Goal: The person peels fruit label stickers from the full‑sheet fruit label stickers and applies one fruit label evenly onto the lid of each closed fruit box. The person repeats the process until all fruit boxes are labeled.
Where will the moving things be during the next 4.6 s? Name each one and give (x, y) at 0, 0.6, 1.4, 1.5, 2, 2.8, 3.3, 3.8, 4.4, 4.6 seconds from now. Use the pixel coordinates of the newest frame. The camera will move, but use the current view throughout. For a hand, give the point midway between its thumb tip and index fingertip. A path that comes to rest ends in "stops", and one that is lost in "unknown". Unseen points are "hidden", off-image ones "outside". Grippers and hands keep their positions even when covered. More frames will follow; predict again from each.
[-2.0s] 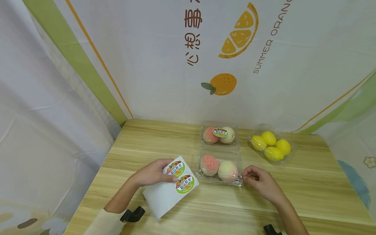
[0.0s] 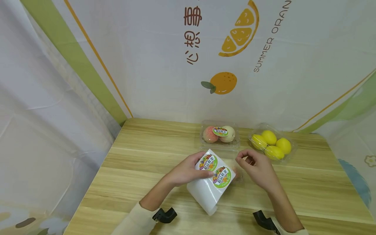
left hand: (211, 167) (217, 166) (216, 167) (216, 167) (216, 167) (208, 163) (205, 163) stops
right hand: (235, 159) (219, 158) (215, 158) (215, 158) (215, 158) (214, 161) (213, 161) stops

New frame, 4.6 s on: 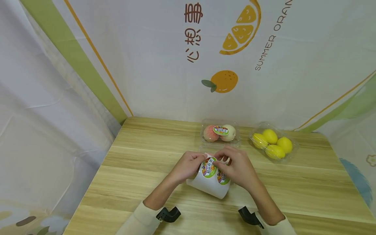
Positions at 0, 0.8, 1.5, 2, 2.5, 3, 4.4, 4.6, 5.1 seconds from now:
white label backing sheet: (209, 180) (208, 178) (207, 176) (206, 175) (200, 173) (194, 171) (167, 163) (166, 161) (164, 156)
oval fruit label sticker: (209, 167) (207, 168) (206, 164) (206, 163) (207, 160) (213, 158) (221, 159) stops
left hand: (203, 162) (203, 162) (201, 160) (195, 159) (195, 156) (180, 157) (152, 151) (152, 148) (149, 144)
right hand: (212, 162) (212, 162) (213, 161) (213, 161) (214, 159) (219, 158) (228, 158) stops

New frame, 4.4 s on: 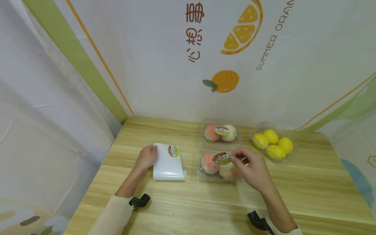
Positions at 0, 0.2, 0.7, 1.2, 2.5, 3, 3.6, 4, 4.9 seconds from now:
white label backing sheet: (168, 163) (167, 161) (164, 156) (158, 154) (147, 168) stops
left hand: (152, 150) (152, 148) (149, 144) (139, 142) (121, 153) (121, 155) (155, 145) (190, 148) (213, 156)

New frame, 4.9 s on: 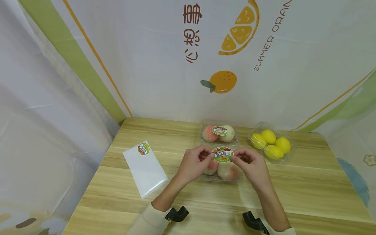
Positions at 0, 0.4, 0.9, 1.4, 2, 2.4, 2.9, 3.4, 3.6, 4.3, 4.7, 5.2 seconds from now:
left hand: (211, 156) (211, 156) (210, 156) (209, 157) (210, 160) (211, 161) (212, 162) (211, 161) (210, 160) (201, 156) (197, 155) (194, 158)
right hand: (230, 157) (228, 157) (227, 158) (227, 159) (226, 162) (225, 162) (225, 163) (226, 163) (227, 163) (236, 161) (239, 162) (241, 164)

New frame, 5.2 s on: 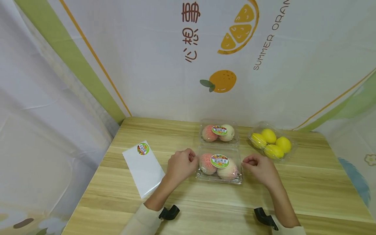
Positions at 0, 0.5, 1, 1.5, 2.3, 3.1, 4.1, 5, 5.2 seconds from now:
oval fruit label sticker: (220, 161) (219, 161) (214, 161) (207, 160) (194, 157) (183, 152) (174, 144) (173, 139) (173, 137)
clear plastic box of two peaches: (219, 166) (218, 166) (213, 166) (207, 165) (194, 163) (184, 158) (175, 150) (174, 143) (174, 141)
left hand: (194, 158) (192, 162) (187, 160) (181, 157) (170, 151) (162, 146) (153, 139) stops
right hand: (241, 164) (240, 168) (234, 170) (227, 171) (213, 172) (199, 171) (188, 163) (188, 153) (190, 150)

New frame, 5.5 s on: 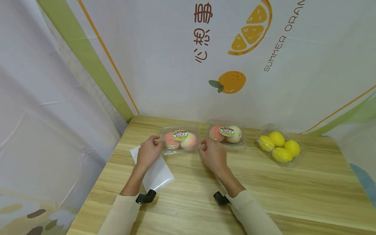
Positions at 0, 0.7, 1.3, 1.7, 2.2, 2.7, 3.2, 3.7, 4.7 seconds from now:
left hand: (158, 139) (157, 138) (156, 137) (156, 137) (156, 138) (159, 137) (180, 138) (205, 142) (248, 144)
right hand: (197, 147) (195, 142) (192, 140) (192, 139) (196, 141) (211, 146) (239, 150) (264, 153) (296, 159)

